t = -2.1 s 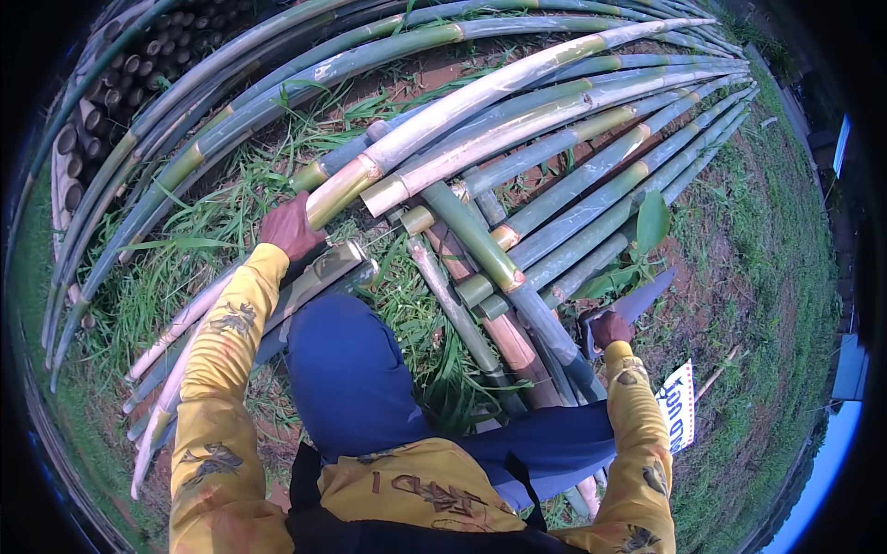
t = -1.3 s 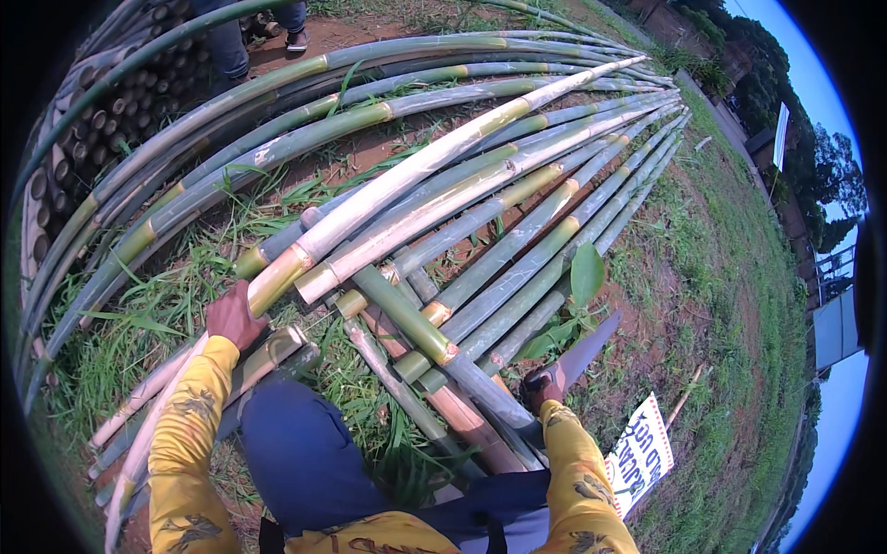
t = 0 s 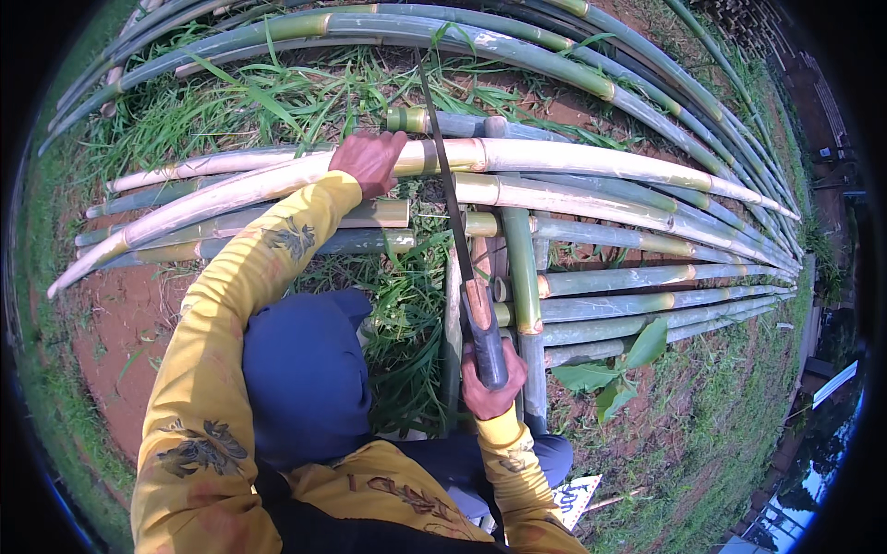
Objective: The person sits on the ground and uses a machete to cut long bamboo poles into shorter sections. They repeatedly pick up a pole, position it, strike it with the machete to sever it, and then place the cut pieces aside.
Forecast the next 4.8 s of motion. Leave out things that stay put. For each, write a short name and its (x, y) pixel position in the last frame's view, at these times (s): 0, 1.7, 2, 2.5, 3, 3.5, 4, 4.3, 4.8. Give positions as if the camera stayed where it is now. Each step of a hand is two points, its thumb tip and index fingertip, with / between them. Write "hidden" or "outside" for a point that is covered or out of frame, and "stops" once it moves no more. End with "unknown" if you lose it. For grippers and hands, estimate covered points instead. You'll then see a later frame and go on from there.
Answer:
hand saw: (459, 235) (442, 246) (441, 199) (436, 236) (448, 286) (439, 251) (441, 186) (442, 264) (438, 215)
long pale bamboo pole: (520, 155) (501, 166) (504, 162) (500, 158) (504, 161) (499, 159) (515, 158) (504, 154) (507, 160)
left hand: (389, 176)/(389, 148) (367, 194)/(362, 165) (368, 185)/(364, 157) (368, 186)/(363, 158) (367, 182)/(363, 152) stops
right hand: (467, 351)/(480, 353) (445, 351)/(449, 334) (446, 309)/(449, 302) (437, 351)/(442, 335) (453, 394)/(456, 379) (448, 365)/(451, 347) (441, 302)/(445, 293) (448, 375)/(451, 354) (439, 327)/(442, 310)

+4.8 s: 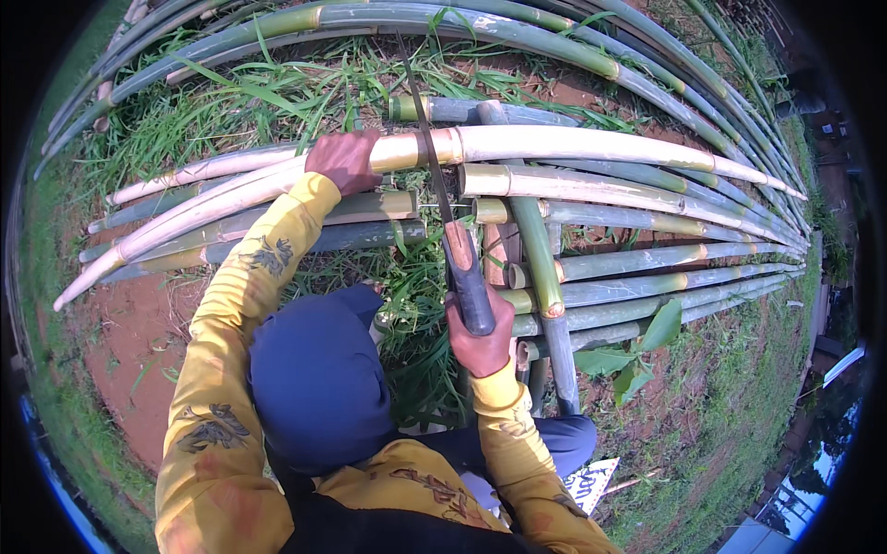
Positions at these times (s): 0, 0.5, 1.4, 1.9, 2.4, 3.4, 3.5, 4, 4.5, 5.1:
hand saw: (443, 205) (433, 171) (445, 243) (460, 299) (453, 272) (444, 240) (458, 313) (449, 265) (441, 238) (441, 221)
long pale bamboo pole: (510, 143) (507, 141) (504, 138) (504, 139) (508, 134) (510, 133) (509, 134) (509, 132) (512, 131) (528, 139)
left hand: (372, 172)/(361, 143) (369, 169)/(362, 140) (367, 173)/(359, 145) (367, 179)/(357, 148) (372, 172)/(366, 141) (368, 172)/(362, 142) (368, 174)/(359, 144) (368, 173)/(360, 143) (369, 174)/(363, 146) (373, 194)/(366, 160)
right hand: (452, 320)/(454, 302) (446, 284)/(451, 277) (457, 344)/(461, 330) (471, 401)/(471, 374) (465, 378)/(469, 355) (456, 340)/(460, 327) (464, 393)/(469, 375) (458, 367)/(462, 359) (449, 339)/(455, 332) (452, 323)/(460, 317)

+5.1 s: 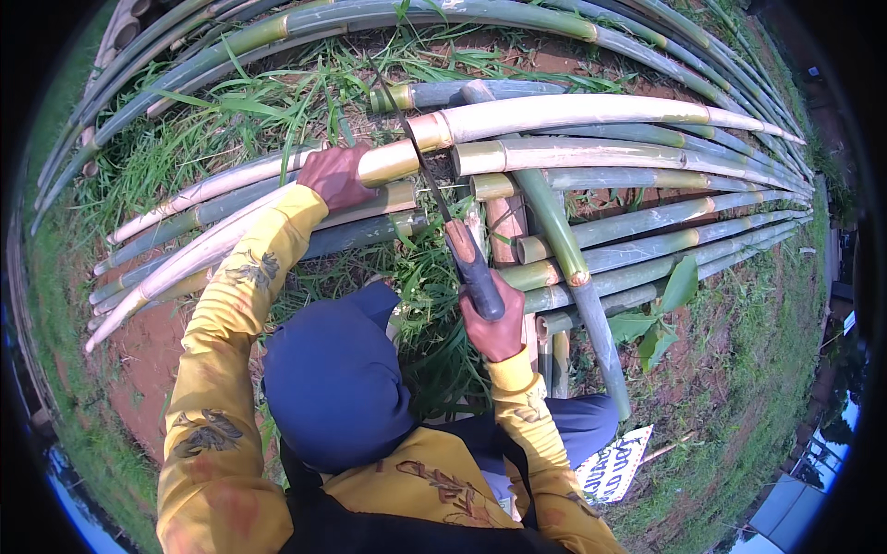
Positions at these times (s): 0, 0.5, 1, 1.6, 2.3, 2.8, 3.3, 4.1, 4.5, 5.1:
hand saw: (442, 205) (571, 202) (718, 346) (681, 507) (503, 502) (499, 482) (505, 495) stops
long pale bamboo pole: (520, 114) (599, 108) (599, 108) (599, 108) (573, 107) (555, 101) (624, 103) (674, 97) (666, 98) (604, 137)
pale bamboo offcut: hidden (239, 271) (285, 306) stops
left hand: (370, 188)/(358, 156) (369, 250)/(360, 210) (360, 196)/(357, 170) (377, 46)/(376, 31) (476, 104)/(465, 90) (460, 105)/(441, 103) (531, 127)/(502, 92) (521, 110)/(514, 86) (331, 149)/(330, 106) (240, 257)/(232, 220)
right hand: (466, 307)/(473, 300) (556, 355)/(567, 341) (653, 388)/(645, 393) (655, 495)/(662, 499) (474, 479)/(482, 486) (533, 478)/(532, 478) (595, 461)/(610, 468) (621, 388)/(644, 390) (628, 208)/(628, 208) (609, 215)/(601, 224)

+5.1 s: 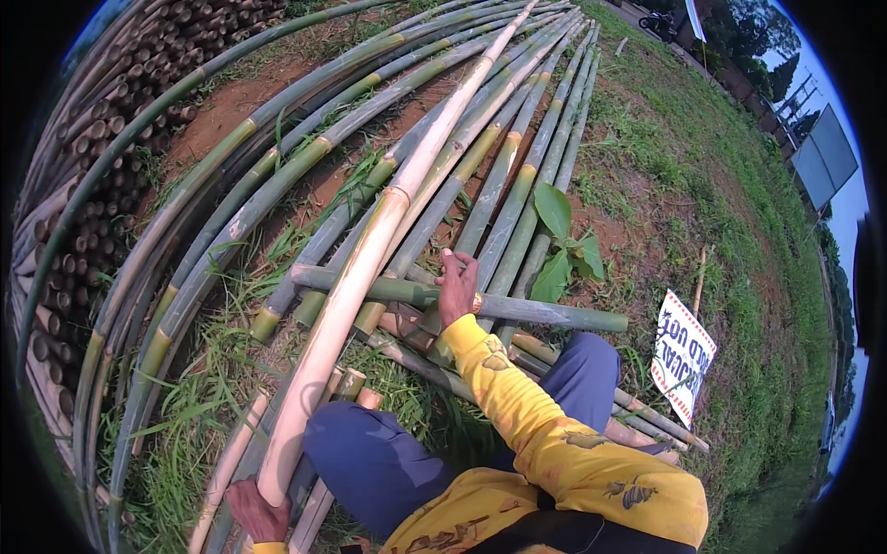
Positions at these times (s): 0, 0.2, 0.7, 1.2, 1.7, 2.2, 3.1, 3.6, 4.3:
long pale bamboo pole: (392, 205) (387, 219) (380, 218) (385, 212) (368, 216) (375, 217) (427, 255) (422, 220) (428, 222)
short green bamboo stick: (478, 303) (478, 303) (461, 320) (449, 344) (445, 346) (452, 346) (449, 342) (489, 316) (570, 242)
left hand: (279, 499)/(252, 482) (296, 505)/(269, 487) (285, 500)/(258, 482) (280, 500)/(250, 480) (263, 492)/(230, 470) (267, 497)/(233, 477) (305, 507)/(275, 486) (278, 465)/(252, 443) (291, 465)/(266, 444)
right hand: (441, 251)/(450, 256) (475, 282)/(499, 263) (491, 345)/(506, 324) (463, 362)/(482, 322) (459, 378)/(470, 332) (461, 374)/(475, 331) (470, 371)/(481, 336) (528, 336)/(518, 317) (620, 327)/(628, 298)

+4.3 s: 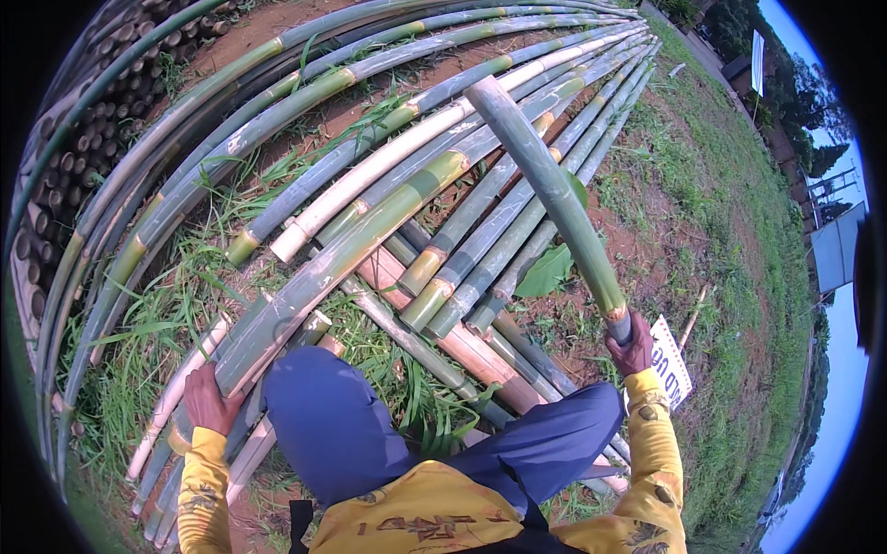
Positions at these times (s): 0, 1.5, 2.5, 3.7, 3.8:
long pale bamboo pole: (439, 173) (455, 207) stops
short green bamboo stick: (582, 238) (432, 235) (453, 258) (440, 238) (440, 238)
left hand: (238, 398)/(218, 371) (295, 312)/(276, 289) (257, 340)/(251, 318) (243, 320)/(221, 287) (233, 305)/(209, 274)
right hand: (610, 340)/(625, 312) (461, 298)/(478, 261) (460, 297)/(489, 249) (530, 307)/(555, 272) (530, 307)/(554, 272)

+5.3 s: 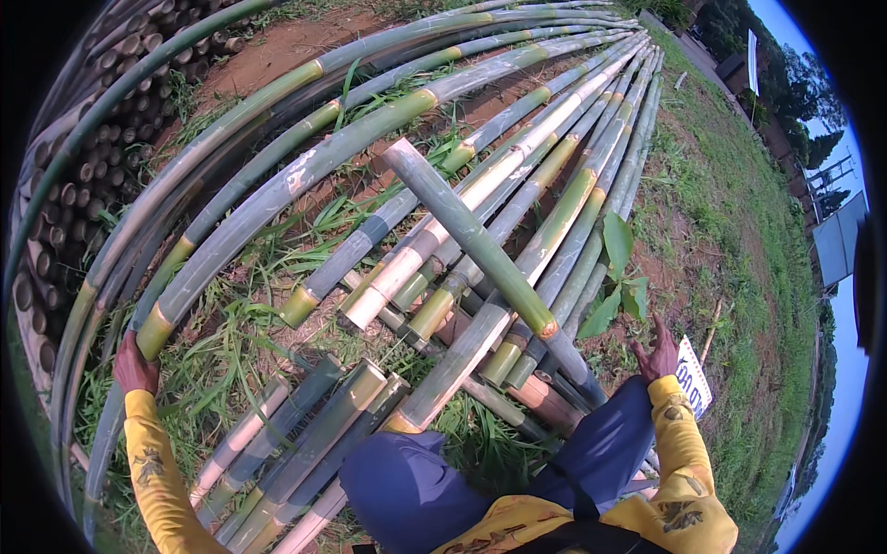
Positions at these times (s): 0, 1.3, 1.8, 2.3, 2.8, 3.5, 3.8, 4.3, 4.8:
hand saw: hidden (643, 475) (643, 475) (605, 490) (606, 489) (745, 386) (644, 280) (409, 375) (397, 405)
short green bamboo stick: (527, 302) (537, 307) (532, 288) (421, 191) stops
long green bamboo pole: (291, 183) (371, 191) (358, 172) (349, 147) (364, 188) (399, 214) (399, 246) (386, 240) (388, 244)
left hand: (145, 359)/(130, 330) (256, 379)/(230, 337) (241, 342)/(216, 302) (210, 339)/(193, 300) (248, 363)/(229, 320) (281, 399)/(261, 360) (305, 397)/(281, 368) (306, 381)/(279, 359) (308, 380)/(281, 357)
right hand: (632, 343)/(656, 314) (664, 370)/(672, 362) (658, 398)/(692, 367) (575, 478)/(582, 483) (566, 489)/(576, 494) (705, 437)/(710, 432) (657, 389)/(664, 379) (502, 445)/(507, 434) (479, 472)/(490, 462)

